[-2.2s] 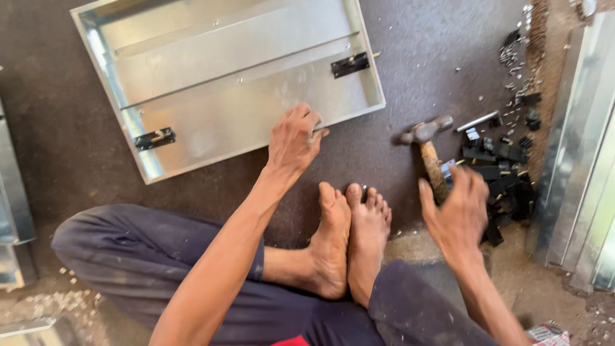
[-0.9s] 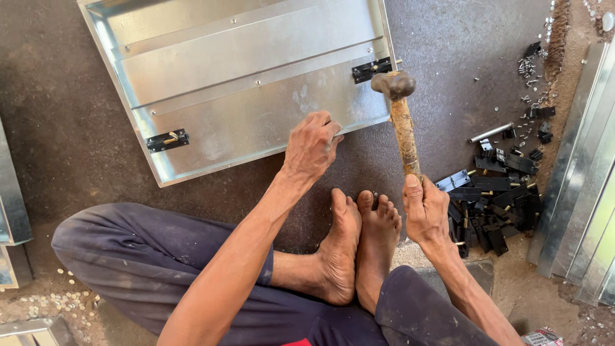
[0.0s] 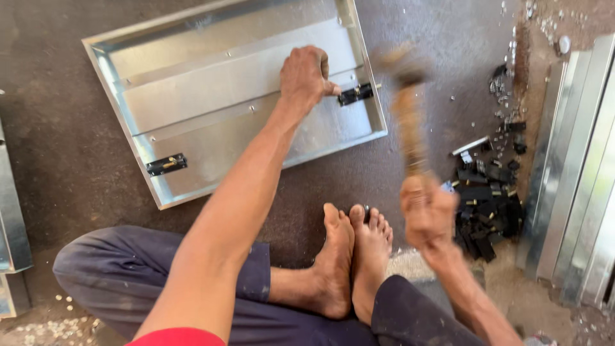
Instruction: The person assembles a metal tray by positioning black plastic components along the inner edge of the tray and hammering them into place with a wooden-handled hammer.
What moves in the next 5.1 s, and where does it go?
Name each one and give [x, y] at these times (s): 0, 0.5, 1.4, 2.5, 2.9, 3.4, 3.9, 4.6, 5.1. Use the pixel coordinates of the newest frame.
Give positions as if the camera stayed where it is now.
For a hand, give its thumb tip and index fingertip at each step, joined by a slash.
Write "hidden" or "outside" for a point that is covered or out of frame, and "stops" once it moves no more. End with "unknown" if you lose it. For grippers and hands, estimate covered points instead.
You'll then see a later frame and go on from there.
shiny metal tray: [236, 94] [241, 96] [232, 86] outside outside hidden hidden hidden hidden
shiny metal tray: hidden hidden hidden hidden hidden outside [486, 179] [268, 163] [268, 163]
wooden-handled hammer: [411, 125] [551, 138] [396, 218] stops
left hand: [340, 94]/[321, 82] [340, 95]/[322, 81] [307, 132]/[301, 153] outside outside [378, 203]/[377, 193] [340, 213]/[331, 191] [322, 189]/[299, 187] [328, 184]/[333, 167]
right hand: [411, 185]/[407, 192] [461, 185]/[437, 185] [327, 166]/[327, 139] [208, 227]/[206, 217] [252, 211]/[249, 199] outside [421, 279]/[437, 257] [486, 199]/[498, 169] [501, 203]/[517, 187]

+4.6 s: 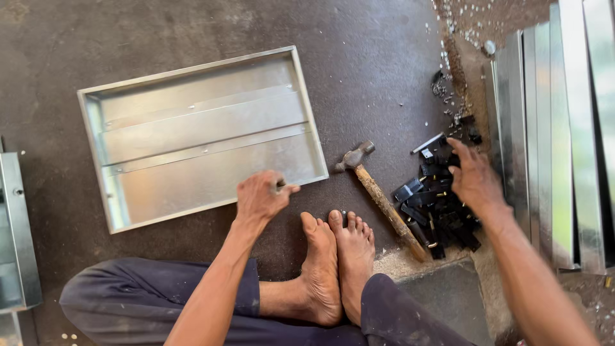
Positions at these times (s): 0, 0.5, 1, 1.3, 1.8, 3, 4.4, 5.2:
wooden-handled hammer: [381, 199] [381, 199] [381, 199] [381, 199] [381, 199] [381, 199] [341, 175] [406, 213]
black latch with brass bolt: hidden [466, 157] [338, 153] [265, 151] [260, 144] [263, 146] [274, 142] [270, 140]
left hand: [296, 188]/[276, 191] [298, 181]/[299, 165] [265, 173]/[270, 158] [259, 170]/[251, 149] [265, 157]/[264, 145] [273, 160]/[269, 150] [287, 152]/[283, 149] [375, 148]/[375, 135]
right hand: [450, 166]/[450, 137] [457, 164]/[466, 146] [401, 166]/[409, 152] [435, 92]/[443, 89] [441, 109]/[439, 107] [291, 153]/[299, 151] [342, 199]/[350, 208] [405, 250]/[400, 271]

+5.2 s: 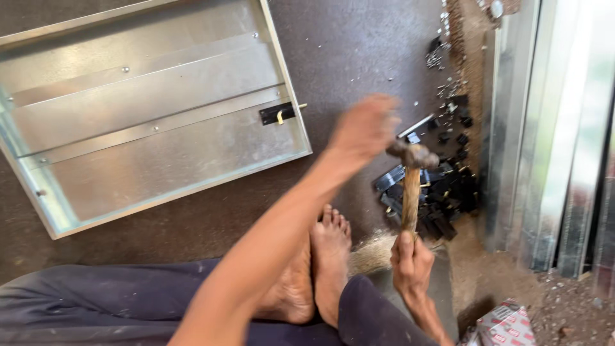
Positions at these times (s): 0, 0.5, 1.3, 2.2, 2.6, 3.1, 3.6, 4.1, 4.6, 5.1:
shiny metal tray: [144, 111] [144, 111] [144, 111] [144, 111] [144, 111] [144, 111] [144, 111] [144, 111] [144, 111] [159, 100]
wooden-handled hammer: [411, 192] [395, 204] [504, 141] [467, 184] [429, 180] [434, 123] [518, 144] [393, 190] [404, 197] [404, 197]
thin steel rod punch: [416, 126] [321, 62] [303, 89] [409, 82] stops
short thick steel punch: hidden hidden hidden hidden [305, 104] [290, 94] [289, 86] [329, 141] [370, 213] [370, 213]
left hand: [395, 119]/[398, 104] [332, 74]/[341, 68] [301, 97]/[305, 80] [381, 229]/[387, 226] [319, 111]/[327, 98] [296, 98]/[298, 80] [295, 94]/[295, 75] [307, 135]/[301, 112] [314, 165]/[283, 101] [302, 174]/[271, 117]
right hand: [407, 233]/[396, 251] [397, 244]/[395, 260] [417, 190]/[405, 190] [456, 220]/[438, 239] [430, 223]/[419, 243] [422, 196]/[402, 207] [442, 193]/[417, 188] [401, 223]/[415, 236] [460, 57]/[469, 50] [460, 94]/[450, 107]

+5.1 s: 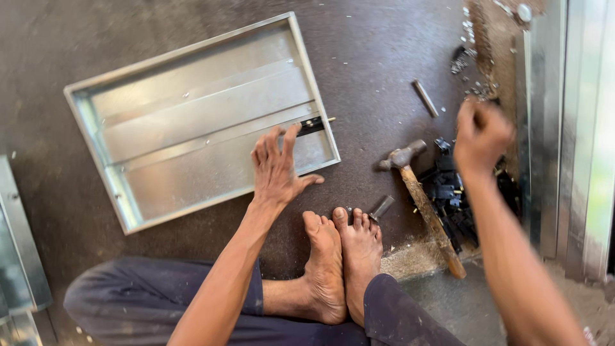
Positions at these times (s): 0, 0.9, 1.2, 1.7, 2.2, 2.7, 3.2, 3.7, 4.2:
shiny metal tray: [204, 125] [209, 117] [202, 117] [202, 116] [194, 114] [200, 112] [207, 114] [213, 115] [189, 121]
wooden-handled hammer: [426, 209] [420, 186] [420, 177] [343, 147] [363, 140] [409, 114] [410, 137] [351, 152] [381, 144]
left hand: [324, 185]/[295, 135] [302, 161]/[293, 154] [303, 162]/[295, 155] [302, 160]/[295, 153] [302, 157]/[295, 150] [301, 90]/[284, 82] [302, 96]/[287, 83] [296, 92]/[288, 81] [293, 108]/[267, 91]
right hand: [469, 102]/[462, 115] [418, 214]/[440, 199] [424, 217]/[434, 207] [360, 185]/[366, 196] [368, 185]/[372, 189] [388, 183]/[379, 190] [378, 170]/[373, 185] [368, 184]/[376, 201] [399, 188]/[412, 175]

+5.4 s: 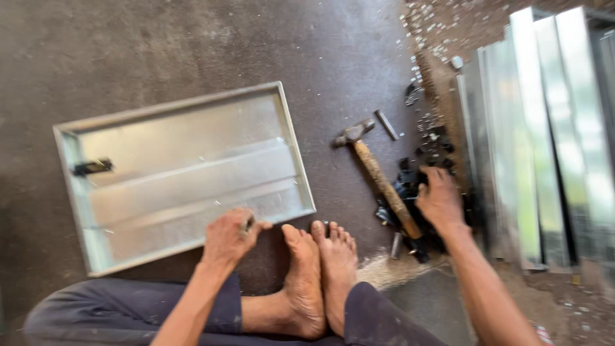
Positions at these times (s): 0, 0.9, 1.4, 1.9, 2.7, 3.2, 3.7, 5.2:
wooden-handled hammer: [380, 181] [380, 181] [380, 181] [380, 181] [380, 181] [366, 188] [347, 168] [383, 203]
black latch with brass bolt: hidden [336, 153] [258, 126] [273, 117] [279, 119] [277, 126] [277, 126] [284, 117]
thin steel rod punch: [386, 125] [386, 125] [386, 125] [386, 125] [386, 125] [386, 125] [386, 125] [268, 79]
left hand: [268, 222]/[248, 225] [332, 164]/[328, 151] [249, 140]/[249, 130] [268, 134]/[264, 120] [274, 133]/[270, 122] [281, 133]/[270, 134] [283, 138]/[271, 130] [280, 89]/[280, 85]
right hand: [424, 185]/[425, 167] [390, 173]/[393, 171] [420, 106]/[420, 99] [301, 111]/[298, 103] [324, 196]/[326, 184] [371, 215]/[387, 201] [359, 199]/[358, 200] [390, 234]/[387, 256]

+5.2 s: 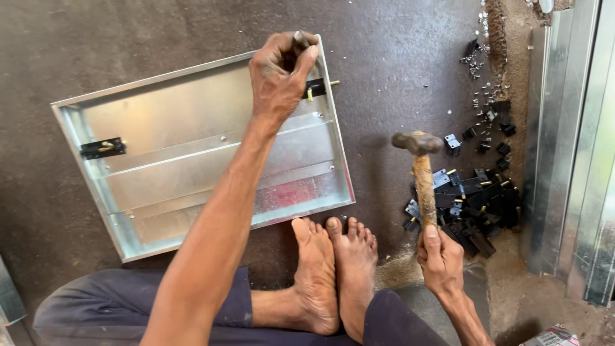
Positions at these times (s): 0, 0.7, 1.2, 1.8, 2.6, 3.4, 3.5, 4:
wooden-handled hammer: [425, 190] [547, 114] [384, 113] [479, 182] [413, 184] [591, 153] [523, 153] [432, 182]
thin steel rod punch: [301, 40] [325, 72] [304, 71] [410, 188] stops
short thick steel punch: hidden hidden hidden [428, 234] [324, 73] [331, 72] [332, 72] hidden
left hand: [314, 52]/[315, 46] [328, 79]/[328, 70] [319, 65]/[319, 66] [436, 252]/[426, 240] [324, 85]/[326, 63] [325, 82]/[323, 63] [323, 77]/[329, 65] [319, 108]/[316, 92]
right hand: [429, 228]/[422, 250] [464, 186]/[443, 186] [406, 160]/[410, 189] [480, 227]/[465, 249] [419, 219]/[416, 246] [467, 183]/[447, 167] [464, 172]/[437, 159] [459, 202]/[463, 209]

